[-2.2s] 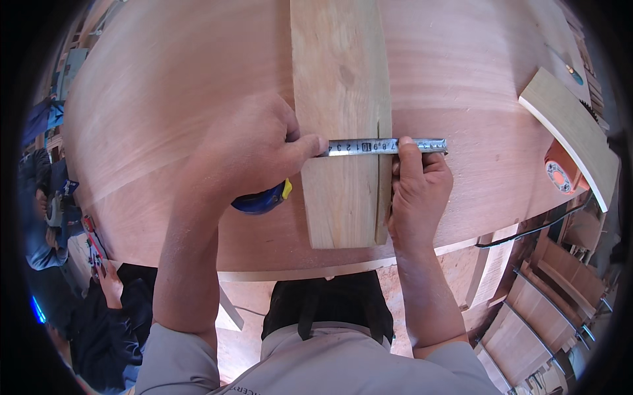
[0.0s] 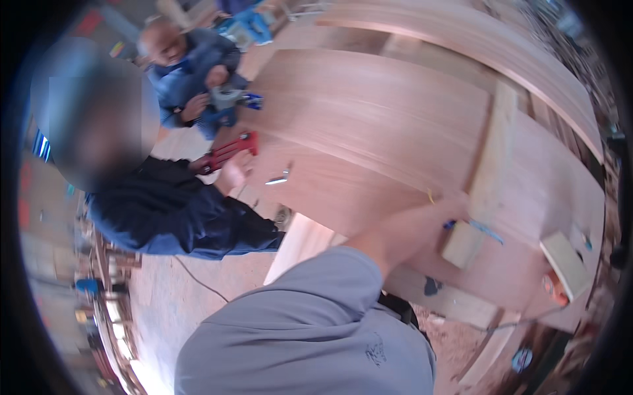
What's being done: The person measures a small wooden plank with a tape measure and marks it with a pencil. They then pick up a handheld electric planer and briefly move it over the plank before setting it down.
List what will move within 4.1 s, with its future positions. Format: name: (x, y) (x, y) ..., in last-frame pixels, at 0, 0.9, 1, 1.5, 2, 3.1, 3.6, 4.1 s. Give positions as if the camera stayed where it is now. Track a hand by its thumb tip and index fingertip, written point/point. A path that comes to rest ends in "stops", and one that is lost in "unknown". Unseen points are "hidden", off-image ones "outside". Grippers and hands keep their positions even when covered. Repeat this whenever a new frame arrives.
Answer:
blue and yellow tape measure: (450, 224) (452, 234) (450, 236) (439, 237) (440, 235) (455, 233) (443, 240) (428, 230)
left hand: (463, 219)/(455, 210) (473, 231)/(462, 220) (474, 230)/(462, 221) (464, 234)/(451, 230) (463, 231)/(451, 223) (466, 231)/(462, 221) (462, 232)/(454, 226) (456, 227)/(439, 222)
right hand: (435, 385)/(432, 384) (484, 311)/(486, 303) (487, 303)/(487, 296) (499, 243)/(494, 244) (493, 239)/(489, 243) (497, 238)/(490, 243) (491, 246)/(485, 243) (486, 239)/(479, 245)

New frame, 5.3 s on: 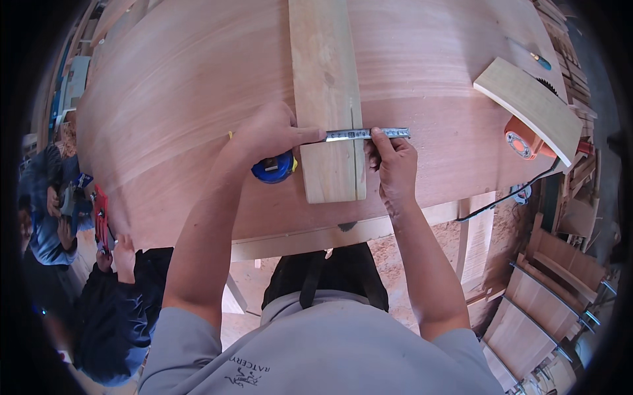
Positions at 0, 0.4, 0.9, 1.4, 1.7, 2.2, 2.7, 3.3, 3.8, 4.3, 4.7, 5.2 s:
blue and yellow tape measure: (273, 168) (274, 171) (271, 180) (372, 262) (400, 285) (414, 195) (402, 202) (373, 195) (347, 241) (332, 288) (340, 285) (379, 274)
long pale wooden plank with saw cuts: (324, 71) (324, 71) (324, 71) (324, 71) (324, 71) (272, 60) (257, 43) (263, 17) (256, 42) (220, 42) (212, 40) (332, 64)
left hand: (322, 137)/(291, 148) (323, 140)/(288, 149) (313, 148)/(292, 156) (381, 224)/(387, 227) (408, 242)/(402, 238) (334, 198)/(309, 173) (352, 209)/(333, 176) (356, 203)/(335, 152) (272, 158)/(272, 129) (230, 166)/(274, 168) (234, 171)/(282, 166) (368, 233)/(348, 186)
right hand: (375, 128)/(370, 144) (377, 128)/(373, 143) (387, 129)/(382, 140) (385, 228)/(365, 211) (414, 254)/(397, 251) (421, 167)/(406, 171) (404, 173)/(387, 179) (379, 178)/(361, 177) (357, 208)/(337, 209) (333, 262)/(315, 251) (326, 260)/(327, 233) (385, 245)/(379, 238)

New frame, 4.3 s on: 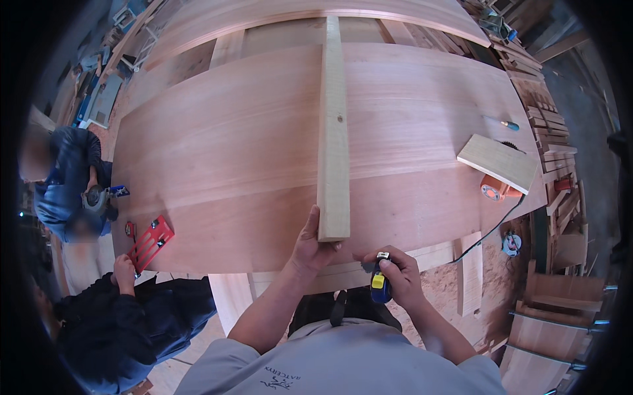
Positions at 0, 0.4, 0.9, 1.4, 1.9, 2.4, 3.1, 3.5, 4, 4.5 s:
blue and yellow tape measure: (380, 283) (383, 284) (402, 290) (453, 352) (456, 372) (483, 329) (452, 311) (445, 316) stops
long pale wooden plank with saw cuts: (333, 126) (335, 126) (387, 151) (430, 214) (437, 239) (441, 165) (349, 101) (335, 108) (316, 142) (314, 152)
left hand: (306, 206)/(337, 211) (315, 207)/(347, 208) (398, 251)/(382, 225) (390, 208)/(431, 183) (414, 234)/(461, 233) (419, 213)/(431, 144) (321, 146)/(336, 131) (299, 131)/(329, 136) (338, 129)/(314, 108) (328, 169)/(306, 133)
right hand: (382, 263)/(368, 260) (376, 264)/(373, 250) (406, 265)/(400, 266) (459, 334)/(452, 330) (467, 356)/(464, 352) (500, 311)/(485, 311) (459, 288)/(448, 294) (453, 295)/(442, 300) stops

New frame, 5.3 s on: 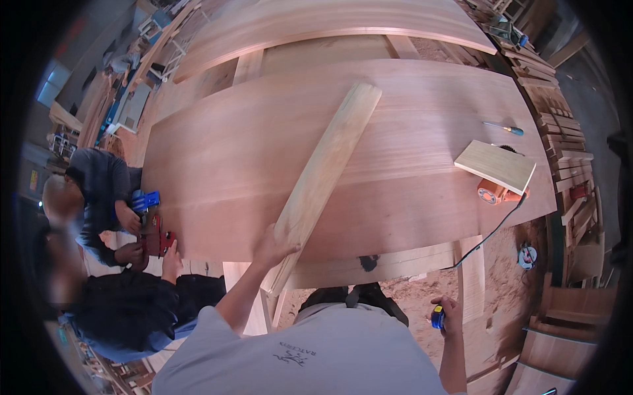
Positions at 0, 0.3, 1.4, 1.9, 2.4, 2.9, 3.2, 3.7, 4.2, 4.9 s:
blue and yellow tape measure: (437, 317) (435, 314) (424, 317) (422, 316) (421, 317) (423, 318) (420, 317) (420, 315) (408, 306) (406, 305)
long pale wooden plank with saw cuts: (321, 176) (320, 182) (342, 185) (349, 190) (361, 186) (361, 181) (361, 181) (353, 181) (369, 185) (373, 186)
left hand: (298, 249)/(282, 226) (279, 281)/(263, 265) (293, 288)/(291, 258) (312, 272)/(308, 256) (327, 269)/(320, 274) (335, 273)/(327, 272) (335, 278)/(338, 281) (318, 276)/(339, 279) (348, 286)/(350, 286) (357, 281)/(360, 280)
right hand: (443, 297)/(434, 304) (438, 293)/(430, 301) (427, 296)/(419, 304) (425, 295)/(417, 302) (423, 297)/(416, 305) (426, 297)/(419, 303) (423, 295)/(415, 302) (423, 293)/(414, 300) (410, 284)/(402, 290) (406, 286)/(400, 290)

